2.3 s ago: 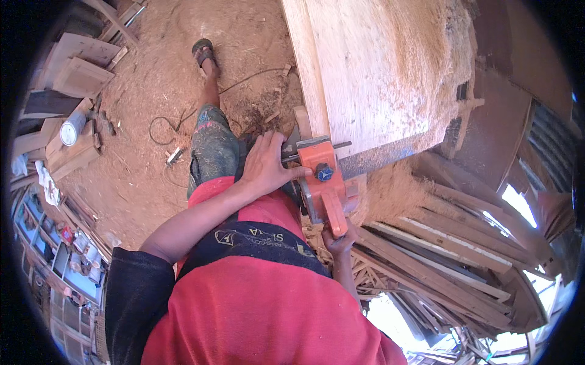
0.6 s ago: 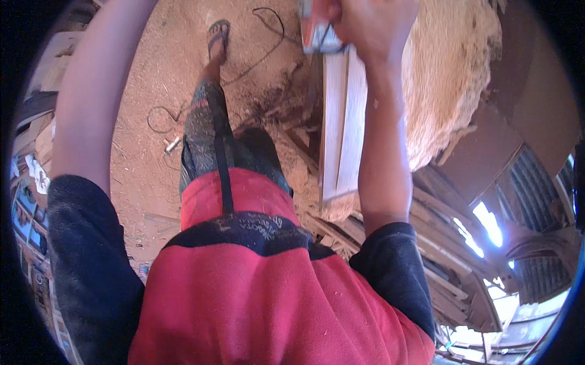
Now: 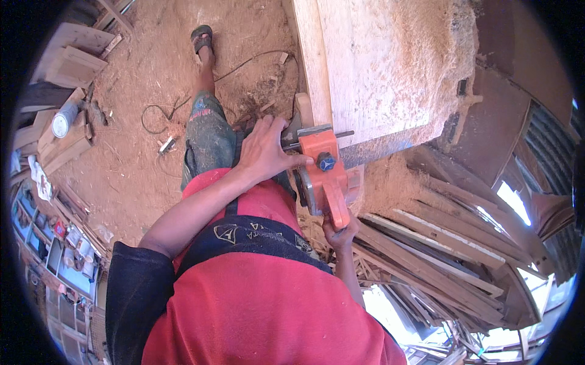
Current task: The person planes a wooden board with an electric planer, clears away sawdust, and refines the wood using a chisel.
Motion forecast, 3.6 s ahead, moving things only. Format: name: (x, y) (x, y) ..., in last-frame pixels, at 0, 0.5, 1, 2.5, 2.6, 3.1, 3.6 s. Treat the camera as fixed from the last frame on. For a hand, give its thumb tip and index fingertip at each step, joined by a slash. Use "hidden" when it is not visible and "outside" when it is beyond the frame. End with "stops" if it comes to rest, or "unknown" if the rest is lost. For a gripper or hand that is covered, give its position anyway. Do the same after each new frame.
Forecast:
orange electric planer: (326, 176) (315, 55) hidden outside hidden hidden hidden
left hand: (305, 162)/(283, 128) (280, 28)/(256, 2) unknown
right hand: (327, 217)/(333, 214) (314, 112)/(323, 101) unknown

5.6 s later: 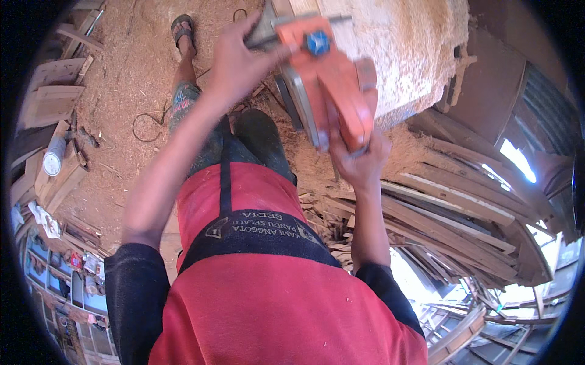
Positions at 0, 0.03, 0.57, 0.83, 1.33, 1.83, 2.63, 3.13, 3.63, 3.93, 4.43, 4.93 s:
orange electric planer: (327, 84) (338, 116) (334, 179) (333, 163) (330, 138) (303, 28) (337, 150) (332, 136) (292, 19) (332, 131) (328, 120) outside
left hand: (295, 58)/(268, 24) (303, 84)/(274, 48) (315, 166)/(287, 129) (314, 149)/(287, 111) (308, 120)/(271, 80) outside (312, 133)/(282, 94) (306, 116)/(273, 76) outside (306, 109)/(274, 69) (300, 98)/(264, 58) outside
right hand: (333, 134)/(349, 127) (339, 153)/(353, 148) (341, 213)/(346, 206) (340, 199)/(345, 192) (337, 180)/(343, 173) (307, 71)/(322, 59) (343, 186)/(350, 180) (336, 177)/(345, 165) (301, 23)/(316, 15) (337, 171)/(348, 162) (331, 169)/(339, 155) (294, 50)/(309, 34)

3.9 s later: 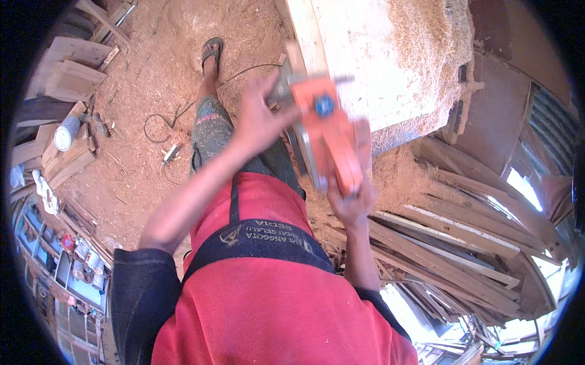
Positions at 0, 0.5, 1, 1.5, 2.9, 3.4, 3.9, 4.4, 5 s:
orange electric planer: (327, 135) (324, 124) outside outside hidden (329, 261) (379, 216) (456, 125) (453, 113)
left hand: (303, 110)/(277, 71) (299, 98)/(269, 59) outside outside unknown
right hand: (330, 177)/(342, 170) (324, 175)/(334, 162) (293, 46)/(309, 34) outside unknown

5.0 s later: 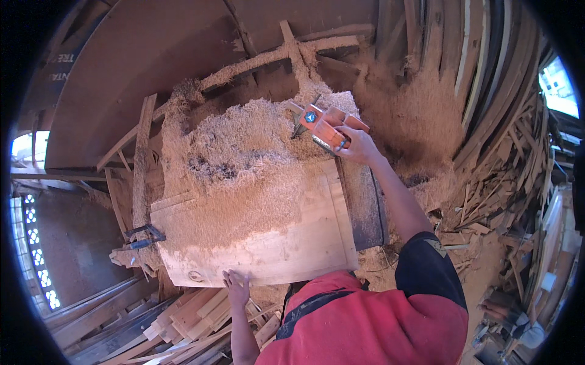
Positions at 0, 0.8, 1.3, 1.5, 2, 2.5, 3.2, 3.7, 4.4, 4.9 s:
right hand: (337, 150)/(339, 133) (367, 178)/(377, 168) (277, 257)/(279, 252) (217, 250)/(219, 245) (134, 248)/(136, 236) (144, 235)/(149, 230) (132, 237)/(137, 237) (134, 240)/(138, 236) (141, 242)/(142, 233) (149, 244)/(144, 230)

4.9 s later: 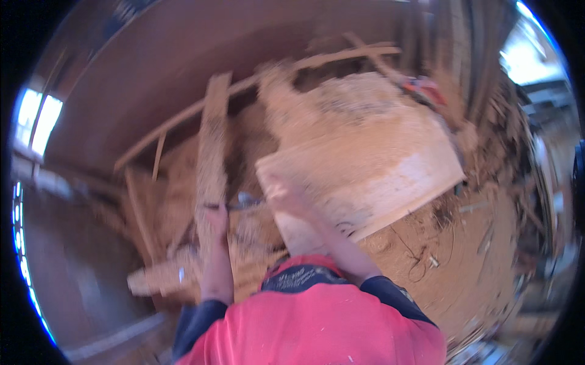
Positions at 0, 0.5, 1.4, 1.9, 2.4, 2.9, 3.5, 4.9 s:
wide wooden board with a knot: (361, 182) (361, 182) (361, 190) (354, 146) (383, 148) (394, 163) (378, 222) (307, 229)
metal F-clamp with blue handle: (238, 203) (215, 244) stops
left hand: (225, 199)/(220, 199) (211, 249)/(217, 253) (264, 251)/(264, 230) (246, 226)/(227, 212) (315, 187)/(289, 185) (236, 237)/(228, 222) (294, 319)/(280, 314) (373, 299)/(367, 303)
right hand: (281, 196)/(278, 174) (381, 229)/(386, 230) (390, 213)/(386, 218) (380, 134)/(372, 148) (410, 164)/(408, 162) (474, 135)/(476, 134) (458, 208)/(466, 198) (377, 223)/(372, 212)

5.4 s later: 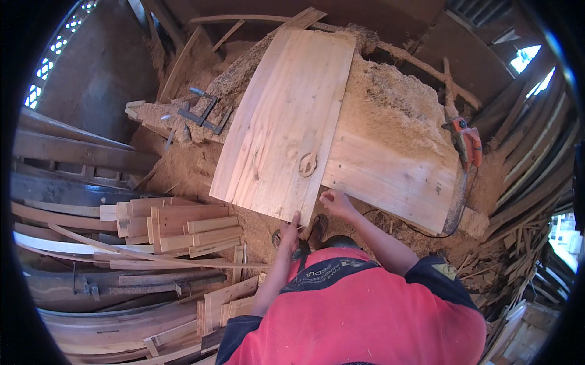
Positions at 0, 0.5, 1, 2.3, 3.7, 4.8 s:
wide wooden board with a knot: (285, 123) (285, 122) (293, 116) (312, 111) (281, 75) (281, 75)
metal F-clamp with blue handle: (204, 112) (204, 112) (204, 112) (204, 112) (221, 107) (276, 104)
left hand: (294, 212)/(293, 214) (201, 183)/(207, 189) (231, 162)/(231, 165) (251, 149)/(248, 152) (198, 93)/(199, 100) (261, 83)/(256, 89)
right hand: (321, 198)/(323, 194) (310, 217)/(311, 216) (314, 215)/(315, 213) (333, 206)/(339, 198) (243, 104)/(258, 90) (272, 94)/(277, 92)

